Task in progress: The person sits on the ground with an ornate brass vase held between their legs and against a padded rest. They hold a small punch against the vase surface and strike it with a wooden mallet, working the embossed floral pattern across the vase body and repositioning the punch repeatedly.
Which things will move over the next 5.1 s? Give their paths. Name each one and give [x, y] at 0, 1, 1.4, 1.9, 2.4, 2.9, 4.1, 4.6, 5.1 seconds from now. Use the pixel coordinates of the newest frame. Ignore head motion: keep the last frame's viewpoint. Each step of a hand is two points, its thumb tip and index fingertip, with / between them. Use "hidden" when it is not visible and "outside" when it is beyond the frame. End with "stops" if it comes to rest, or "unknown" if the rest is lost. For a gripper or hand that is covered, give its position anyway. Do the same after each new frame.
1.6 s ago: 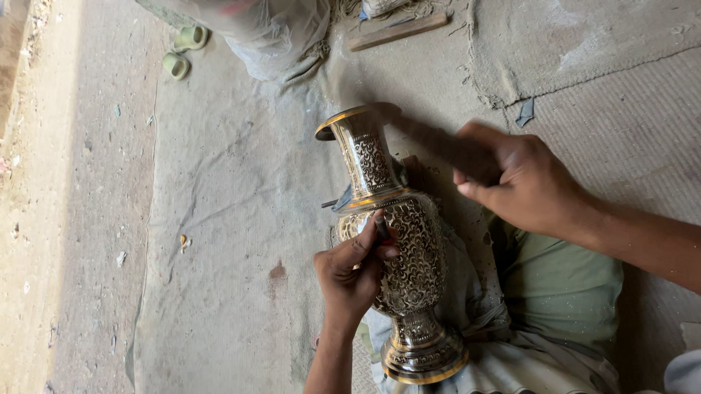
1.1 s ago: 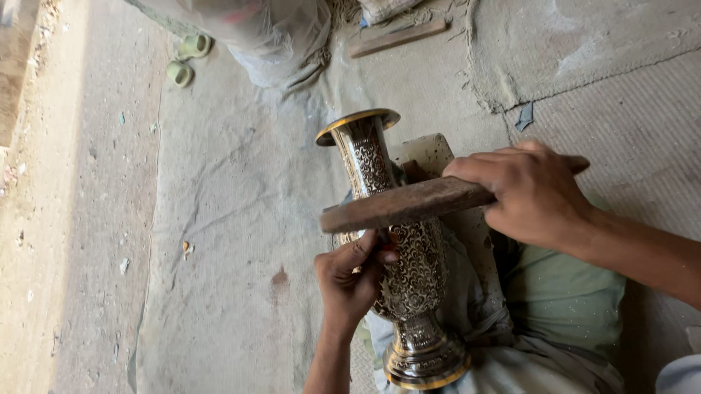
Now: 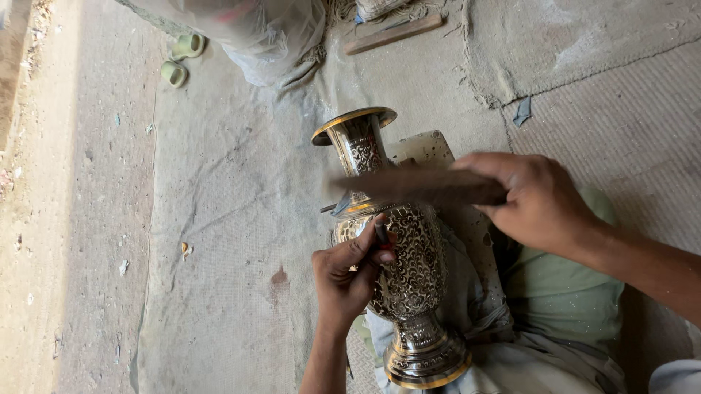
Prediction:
wooden mallet stick: [444, 186] [414, 184] [409, 154] [428, 146] [419, 211] [430, 164] [440, 201] [447, 178] [417, 196]
small metal punch with red band: [382, 235] [361, 241] [365, 247] [362, 257] [368, 254] [367, 249] [375, 239] [372, 238] [359, 247]
left hand: [383, 250]/[382, 223] [363, 257]/[354, 224] [361, 266]/[359, 234] [359, 271]/[356, 242] [372, 264]/[367, 245] [373, 262]/[364, 233] [380, 255]/[376, 231] [377, 252]/[371, 222] [362, 260]/[352, 229]
right hand: [474, 197]/[461, 185] [429, 188]/[409, 171] [444, 207]/[433, 192] [436, 217]/[413, 191] [443, 210]/[425, 200] [441, 213]/[427, 185] [470, 207]/[451, 192] [471, 206]/[452, 185] [445, 198]/[422, 173]

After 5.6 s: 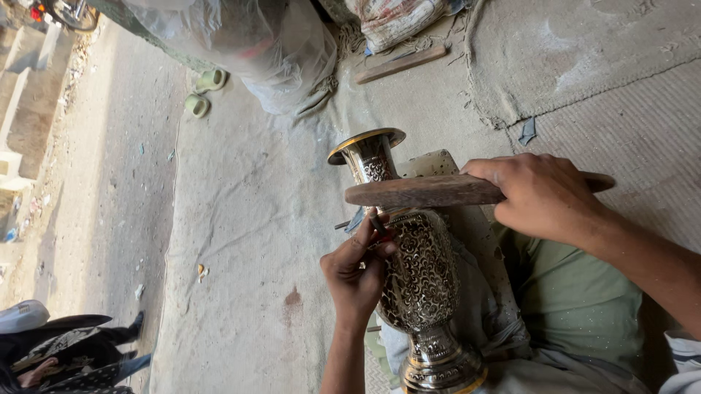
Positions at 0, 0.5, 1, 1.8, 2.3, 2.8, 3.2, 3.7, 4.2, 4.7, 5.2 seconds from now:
wooden mallet stick: [460, 190] [475, 121] [457, 183] [481, 170] [474, 195] [487, 167] [477, 177] [469, 177] [471, 198] [493, 143] [459, 196]
small metal punch with red band: [379, 225] [397, 223] [398, 224] [398, 223] [397, 224] [398, 223] [394, 221] [392, 233] [382, 234] [387, 229] [386, 226]
left hand: [385, 244]/[382, 218] [400, 238]/[394, 203] [401, 236]/[397, 202] [403, 241]/[398, 209] [401, 238]/[401, 216] [402, 238]/[400, 205] [400, 237]/[397, 204] [391, 250]/[390, 221] [386, 246]/[380, 217] [391, 243]/[389, 212] [389, 239]/[390, 208]
right hand: [507, 200]/[481, 189] [481, 182]/[469, 154] [485, 183]/[468, 158] [495, 200]/[485, 178] [501, 203]/[488, 183] [507, 196]/[491, 166] [509, 194]/[494, 171] [495, 194]/[475, 181] [506, 224]/[491, 203] [475, 204]/[464, 181] [486, 205]/[469, 183]

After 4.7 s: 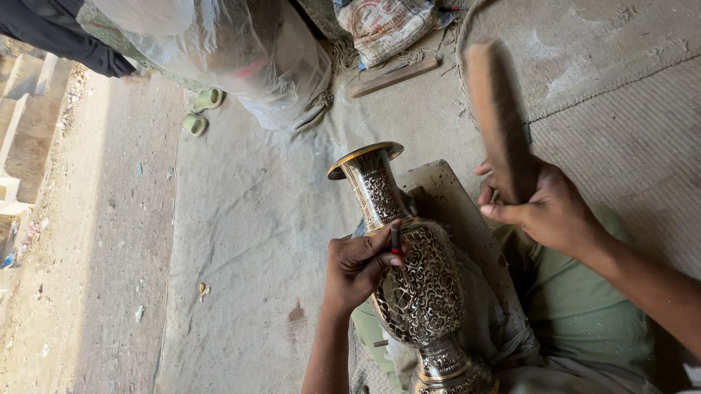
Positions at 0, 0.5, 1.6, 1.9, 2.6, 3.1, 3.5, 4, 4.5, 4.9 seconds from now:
wooden mallet stick: [506, 142] [471, 201] [487, 194] [499, 191] [490, 190] [492, 157] [498, 199] [477, 172] [495, 152] [489, 168]
small metal punch with red band: [395, 241] [394, 237] [392, 232] [395, 229] [399, 222] [407, 221] [410, 212] stops
left hand: [400, 256]/[397, 222] [398, 252]/[398, 217] [394, 250]/[397, 214] [396, 247]/[399, 213] [400, 239]/[403, 205] [413, 240]/[410, 205] [411, 231]/[411, 194] [409, 224]/[407, 186] [411, 225]/[414, 191] [410, 225]/[415, 194]
right hand: [490, 209]/[476, 185] [501, 210]/[481, 186] [517, 214]/[504, 194] [519, 214]/[514, 193] [531, 208]/[516, 182] [523, 181]/[507, 169] [538, 206]/[510, 181] [499, 178]/[492, 161] [502, 189]/[494, 163] [506, 187]/[499, 171]

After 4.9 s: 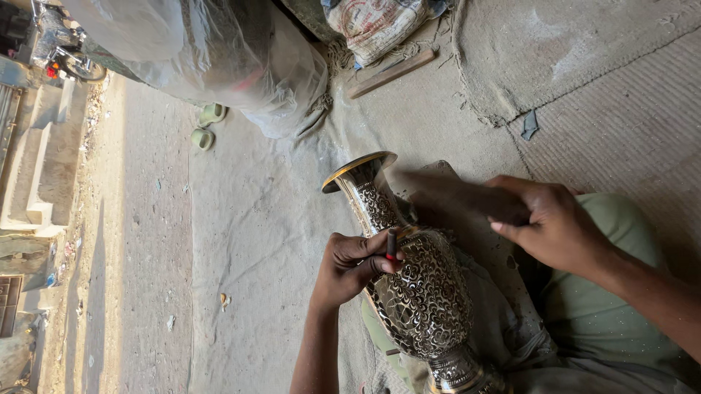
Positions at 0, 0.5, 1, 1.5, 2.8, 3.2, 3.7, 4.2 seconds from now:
wooden mallet stick: [473, 199] [478, 208] [471, 205] [483, 197] [496, 155] [479, 166] [469, 206] [487, 184]
small metal punch with red band: [391, 247] [392, 244] [391, 242] [395, 239] [398, 229] [395, 229] stops
left hand: [394, 266]/[396, 234] [393, 261]/[397, 232] [390, 258]/[395, 229] [394, 254]/[397, 226] [399, 247]/[403, 215] [393, 246]/[398, 217] [394, 241]/[400, 215] [388, 240]/[397, 213]
right hand: [492, 219]/[484, 202] [506, 225]/[496, 203] [504, 224]/[491, 202] [495, 222]/[491, 206] [479, 210]/[468, 187] [481, 213]/[468, 196] [484, 214]/[483, 196] [493, 214]/[488, 192]

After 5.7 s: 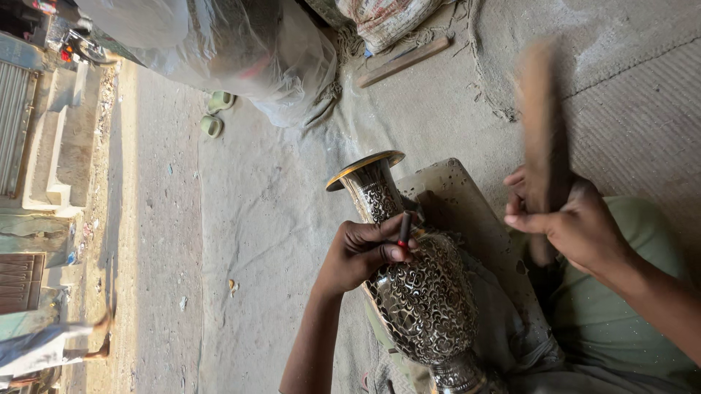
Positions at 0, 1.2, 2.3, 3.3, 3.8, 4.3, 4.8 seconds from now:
wooden mallet stick: [545, 159] [490, 172] [500, 173] [507, 178] [535, 161] [478, 227] [465, 181]
small metal punch with red band: [404, 232] [404, 224] [407, 225] [413, 220] [425, 219] [389, 245] [380, 248]
left hand: [402, 253]/[410, 223] [402, 246]/[407, 223] [401, 242]/[411, 216] [406, 236]/[417, 210] [421, 237]/[429, 210] [389, 260]/[395, 235] [379, 266]/[381, 235]
right hand: [510, 217]/[503, 192] [495, 217]/[490, 197] [496, 223]/[486, 198] [506, 217]/[506, 201] [505, 212]/[498, 190] [495, 253]/[489, 231] [459, 228]/[455, 209]

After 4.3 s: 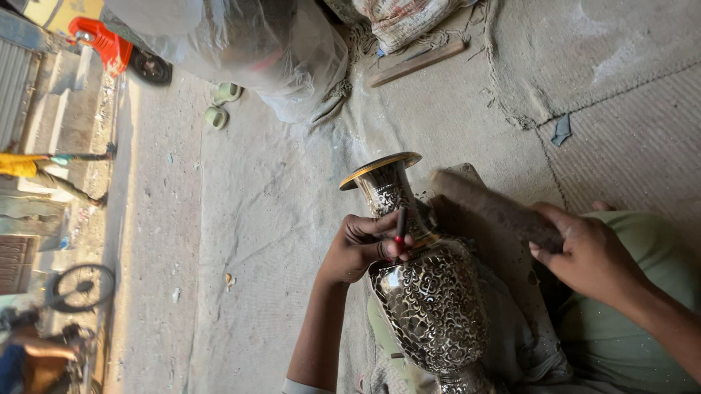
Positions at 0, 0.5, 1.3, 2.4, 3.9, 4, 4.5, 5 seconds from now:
wooden mallet stick: [509, 216] [505, 150] [471, 187] [493, 168] [486, 279] [489, 280] [505, 271] [424, 244]
small metal punch with red band: [401, 229] [388, 233] [389, 233] [389, 236] [336, 249] [327, 252] [397, 314] [398, 325]
ornate brass vase: [427, 295] [427, 295] [427, 295] [427, 295] [419, 307] [418, 312] [422, 332] [422, 332]
left hand: [399, 248]/[409, 216] [386, 255]/[390, 217] [386, 253]/[391, 220] [383, 253]/[390, 223] [341, 252]/[331, 232] [335, 258]/[322, 239] [410, 332]/[387, 305] [411, 335]/[387, 315]
right hand: [531, 248]/[524, 221] [492, 212]/[487, 187] [488, 214]/[474, 190] [510, 212]/[496, 191] [467, 339]/[473, 299] [469, 332]/[480, 305] [556, 304]/[534, 260] [516, 258]/[461, 251]

